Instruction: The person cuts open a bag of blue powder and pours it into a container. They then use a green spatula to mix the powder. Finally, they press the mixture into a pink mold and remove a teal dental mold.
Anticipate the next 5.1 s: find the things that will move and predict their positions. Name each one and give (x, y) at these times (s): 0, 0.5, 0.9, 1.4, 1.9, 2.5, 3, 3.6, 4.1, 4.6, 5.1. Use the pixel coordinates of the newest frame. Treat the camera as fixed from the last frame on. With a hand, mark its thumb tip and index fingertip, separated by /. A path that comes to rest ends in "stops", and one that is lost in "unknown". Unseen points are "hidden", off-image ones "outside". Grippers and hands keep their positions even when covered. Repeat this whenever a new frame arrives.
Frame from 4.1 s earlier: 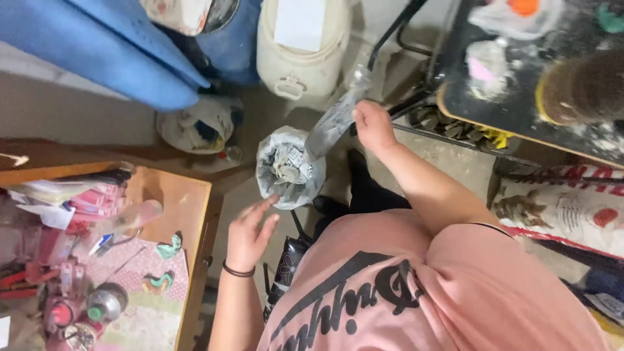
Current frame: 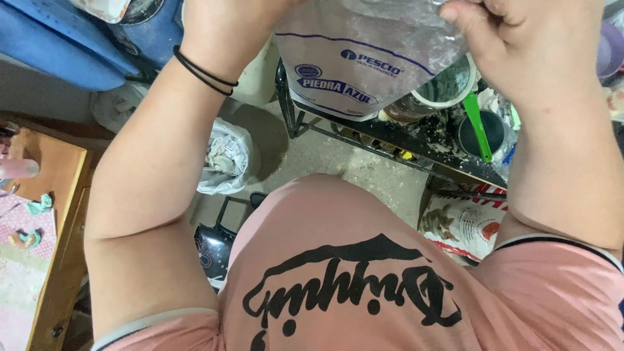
silver Piedra Azul powder bag: hidden (354, 65) (357, 67) (382, 66) (382, 66) (382, 66) (382, 66) (382, 66) (375, 77) (370, 72) (366, 74)
black-handled scissors: hidden hidden hidden hidden hidden outside (27, 148) (227, 173) (463, 63) (425, 20) (398, 36)

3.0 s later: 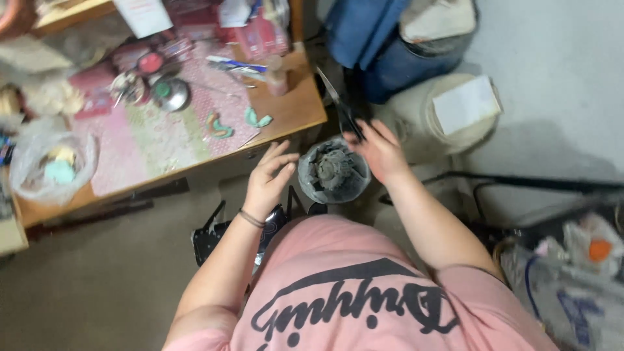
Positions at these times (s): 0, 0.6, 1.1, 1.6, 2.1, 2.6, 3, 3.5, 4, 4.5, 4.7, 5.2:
silver Piedra Azul powder bag: (570, 302) (570, 302) (576, 305) (568, 291) (565, 289) (567, 292) (565, 297) (573, 304) (572, 311) stops
black-handled scissors: (341, 107) (515, 329) outside outside outside outside outside outside outside (466, 257) (449, 232) (375, 169)
left hand: (293, 166)/(298, 156) (558, 341)/(536, 329) outside outside outside outside outside outside (604, 194)/(565, 192) (342, 184)/(335, 180) (339, 181)/(330, 177) (343, 174)/(341, 170)
right hand: (364, 129)/(366, 133) (483, 338)/(504, 328) outside outside outside outside outside outside outside (464, 278)/(476, 261) (445, 250)/(452, 239) (374, 191)/(378, 178)

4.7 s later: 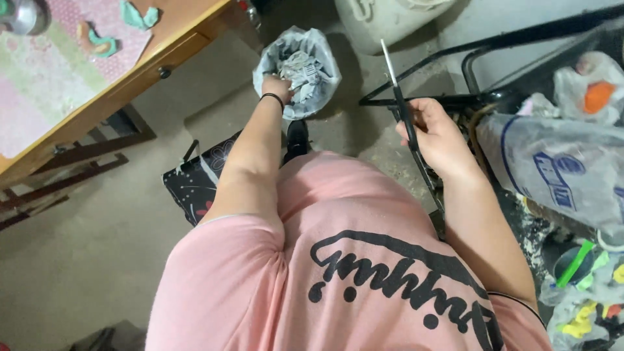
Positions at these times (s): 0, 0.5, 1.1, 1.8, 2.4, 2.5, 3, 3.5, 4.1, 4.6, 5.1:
silver Piedra Azul powder bag: (565, 171) (565, 171) (565, 171) (565, 171) (565, 171) (565, 171) (565, 171) (566, 161) (593, 191) (584, 234) (605, 291)
black-handled scissors: (401, 100) (293, 37) outside outside hidden hidden hidden hidden hidden hidden hidden
left hand: (291, 81)/(282, 78) (273, 63)/(275, 60) (192, 105)/(198, 98) (186, 112)/(190, 103) (193, 115)/(199, 108) (216, 93)/(223, 85) (503, 113)/(510, 99) outside outside unknown
right hand: (396, 123)/(406, 109) (298, 68)/(302, 50) outside outside outside outside/(273, 27) (503, 231)/(474, 233) (554, 308)/(519, 303) (524, 286)/(499, 284) (523, 279)/(567, 269) outside

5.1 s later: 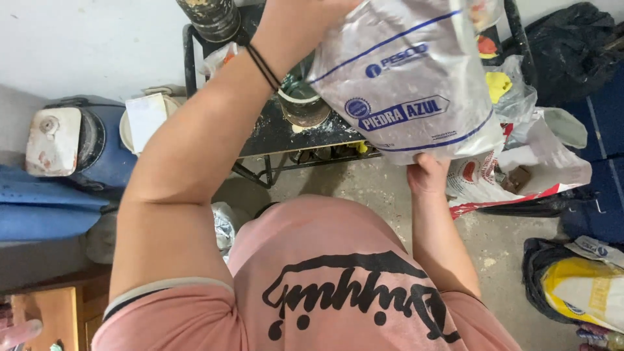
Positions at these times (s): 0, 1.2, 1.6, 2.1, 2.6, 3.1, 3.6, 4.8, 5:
silver Piedra Azul powder bag: (405, 83) (417, 102) (418, 100) (416, 89) (421, 87) (421, 79) (418, 74) (407, 66) (406, 64)
left hand: outside/(322, 9) (311, 40)/(287, 45) (305, 49)/(294, 58) (300, 51)/(295, 55) (297, 52)/(298, 50) (293, 51)/(293, 55) (292, 52)/(290, 53) (288, 56)/(290, 53) (288, 55)/(290, 55)
right hand: (415, 155)/(436, 118) (411, 143)/(453, 115) (410, 138)/(452, 113) (408, 127)/(454, 101) (412, 123)/(461, 94) (409, 113)/(458, 81) (412, 107)/(461, 74) (405, 91)/(449, 51) (406, 90)/(450, 50)

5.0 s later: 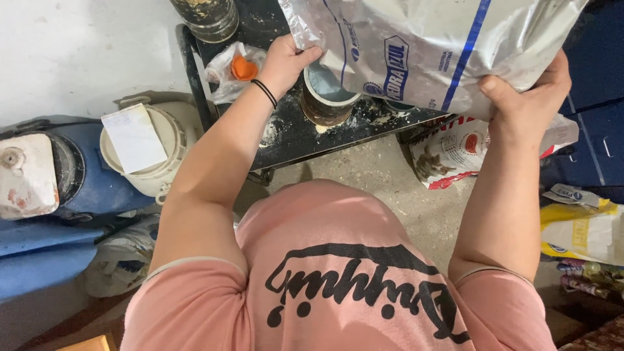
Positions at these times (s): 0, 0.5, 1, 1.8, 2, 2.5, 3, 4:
right hand: (487, 85)/(525, 39) (488, 79)/(525, 28) (496, 81)/(531, 38) (495, 75)/(530, 32) (495, 71)/(531, 26) (498, 65)/(532, 21) (498, 66)/(534, 21) (499, 61)/(534, 20)

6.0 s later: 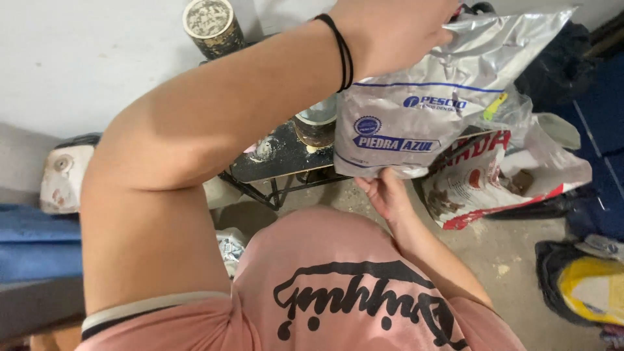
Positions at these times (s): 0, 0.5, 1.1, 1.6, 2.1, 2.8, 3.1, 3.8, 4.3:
silver Piedra Azul powder bag: (424, 102) (281, 92) (193, 133) (216, 119) (240, 126) (256, 131) (252, 133) (249, 148) (254, 146)
white-rimmed cylindrical container: (316, 122) (316, 122) (316, 122) (322, 108) (328, 111) (243, 146) stops
right hand: (384, 171)/(373, 149) (287, 158)/(271, 160) (262, 185)/(262, 174) (330, 131)/(336, 120) (343, 131)/(346, 113) (285, 86)/(291, 73) (289, 89)/(295, 69) (239, 116)/(225, 111) (247, 126)/(243, 120)

